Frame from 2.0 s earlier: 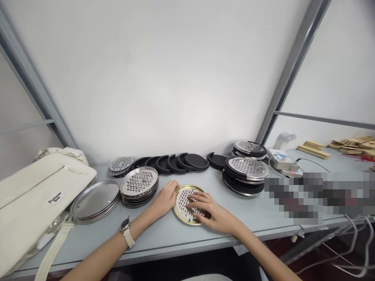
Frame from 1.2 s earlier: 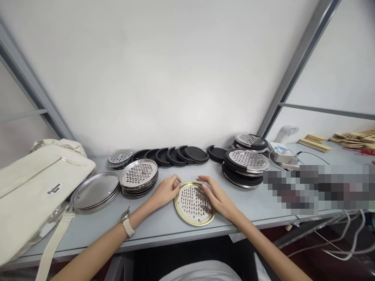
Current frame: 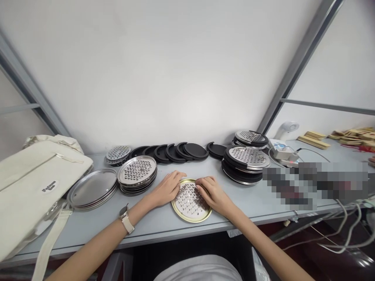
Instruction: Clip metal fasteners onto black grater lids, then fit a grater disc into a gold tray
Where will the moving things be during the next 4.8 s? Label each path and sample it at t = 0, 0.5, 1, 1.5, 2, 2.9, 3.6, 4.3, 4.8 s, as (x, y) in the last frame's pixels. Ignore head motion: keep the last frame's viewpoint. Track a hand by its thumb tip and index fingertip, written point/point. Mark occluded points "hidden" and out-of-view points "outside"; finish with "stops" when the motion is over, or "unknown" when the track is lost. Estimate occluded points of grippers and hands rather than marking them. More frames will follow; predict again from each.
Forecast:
round gold tray: (192, 201) (192, 209) (192, 208) (192, 206) (192, 206) (191, 206) (188, 195) stops
perforated silver grater disc: (192, 200) (192, 208) (192, 207) (192, 205) (192, 205) (191, 205) (188, 193) stops
left hand: (179, 185)/(187, 179) (183, 187)/(181, 188) (184, 183)/(179, 186) (184, 182)/(180, 185) (183, 183)/(180, 186) (184, 182)/(183, 183) (178, 176)/(184, 178) (177, 177)/(188, 175) (176, 179)/(188, 179)
right hand: (199, 186)/(194, 186) (197, 190)/(188, 189) (198, 187)/(191, 187) (200, 187)/(195, 186) (198, 189)/(192, 186) (198, 191)/(192, 188) (197, 186)/(192, 178) stops

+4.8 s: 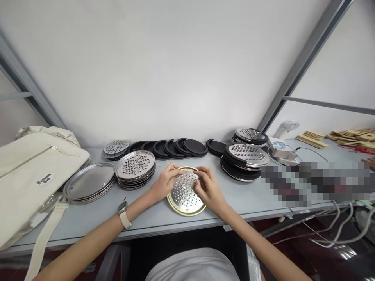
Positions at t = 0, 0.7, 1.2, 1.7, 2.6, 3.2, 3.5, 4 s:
perforated silver grater disc: (186, 190) (187, 189) (187, 189) (187, 188) (190, 185) (191, 183) (199, 179) (190, 184)
left hand: (174, 175)/(186, 174) (174, 175)/(188, 171) (174, 174)/(189, 168) (174, 174)/(187, 170) (174, 170)/(184, 169) (174, 170)/(183, 168) stops
right hand: (197, 182)/(192, 174) (197, 181)/(192, 172) (197, 181)/(192, 172) (194, 176)/(188, 172) (201, 170)/(196, 169) (195, 166)/(198, 172) (202, 162)/(203, 167) (193, 167)/(191, 171)

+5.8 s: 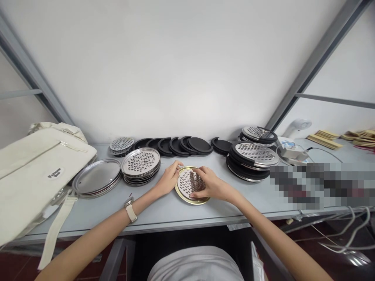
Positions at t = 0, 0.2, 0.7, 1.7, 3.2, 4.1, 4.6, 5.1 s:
round gold tray: (193, 185) (193, 185) (192, 186) (192, 186) (192, 186) (192, 180) (200, 189) (204, 183)
perforated silver grater disc: (193, 185) (193, 184) (192, 185) (192, 186) (192, 185) (192, 180) (200, 188) (203, 182)
left hand: (178, 170)/(184, 167) (178, 171)/(184, 166) (178, 171)/(184, 166) (182, 171)/(184, 165) (182, 172)/(180, 159) (175, 174)/(178, 166) (190, 196)/(191, 196) (191, 178)/(194, 178)
right hand: (192, 197)/(191, 171) (192, 197)/(191, 172) (190, 198)/(189, 175) (194, 199)/(186, 188) (200, 200)/(194, 185) (210, 179)/(207, 179) (201, 171)/(196, 175) (206, 172)/(202, 172)

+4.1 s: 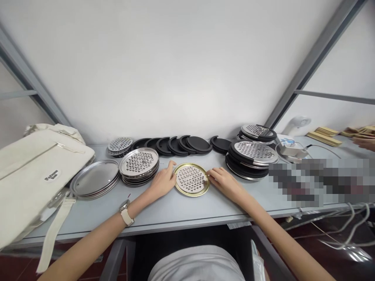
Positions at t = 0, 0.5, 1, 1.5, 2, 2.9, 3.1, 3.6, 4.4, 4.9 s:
round gold tray: (192, 180) (199, 189) (203, 182) (198, 187) (198, 186) (197, 187) (196, 188) (199, 189) stops
perforated silver grater disc: (191, 180) (199, 188) (203, 181) (197, 184) (198, 184) (196, 186) (196, 187) (199, 188) stops
left hand: (174, 174)/(177, 165) (189, 196)/(190, 196) (190, 178)/(193, 177) (187, 173)/(194, 174) (184, 171)/(189, 169) (185, 170)/(188, 169) (186, 170)/(189, 171) (189, 185)/(185, 179) (179, 187)/(188, 179) (178, 183)/(180, 175)
right hand: (209, 179)/(206, 179) (200, 171)/(195, 175) (205, 171)/(201, 171) (205, 168)/(203, 169) (199, 173)/(198, 173) (199, 173)/(197, 176) (200, 171)/(200, 178) (202, 170)/(204, 177) (199, 171)/(196, 176) (204, 188)/(200, 173)

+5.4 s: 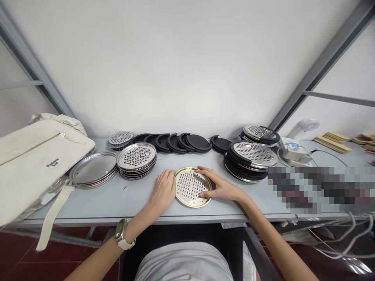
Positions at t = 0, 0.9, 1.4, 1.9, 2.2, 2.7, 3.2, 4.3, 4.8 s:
right hand: (202, 196)/(195, 172) (201, 195)/(194, 174) (202, 193)/(194, 173) (203, 192)/(198, 169) (204, 191)/(198, 171) (204, 185)/(198, 183) (204, 184)/(198, 183) (186, 204)/(178, 202) (186, 204)/(179, 204)

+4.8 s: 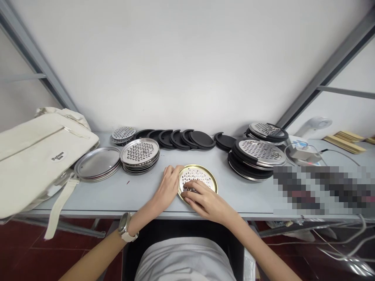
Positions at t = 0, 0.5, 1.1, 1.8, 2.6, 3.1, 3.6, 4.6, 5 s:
right hand: (189, 200)/(182, 200) (190, 195)/(182, 190) (185, 188)/(185, 188) (188, 187)/(188, 191) (187, 187)/(186, 191) (186, 187)/(183, 193) (185, 187)/(183, 192) (203, 194)/(195, 190) (213, 182)/(211, 178)

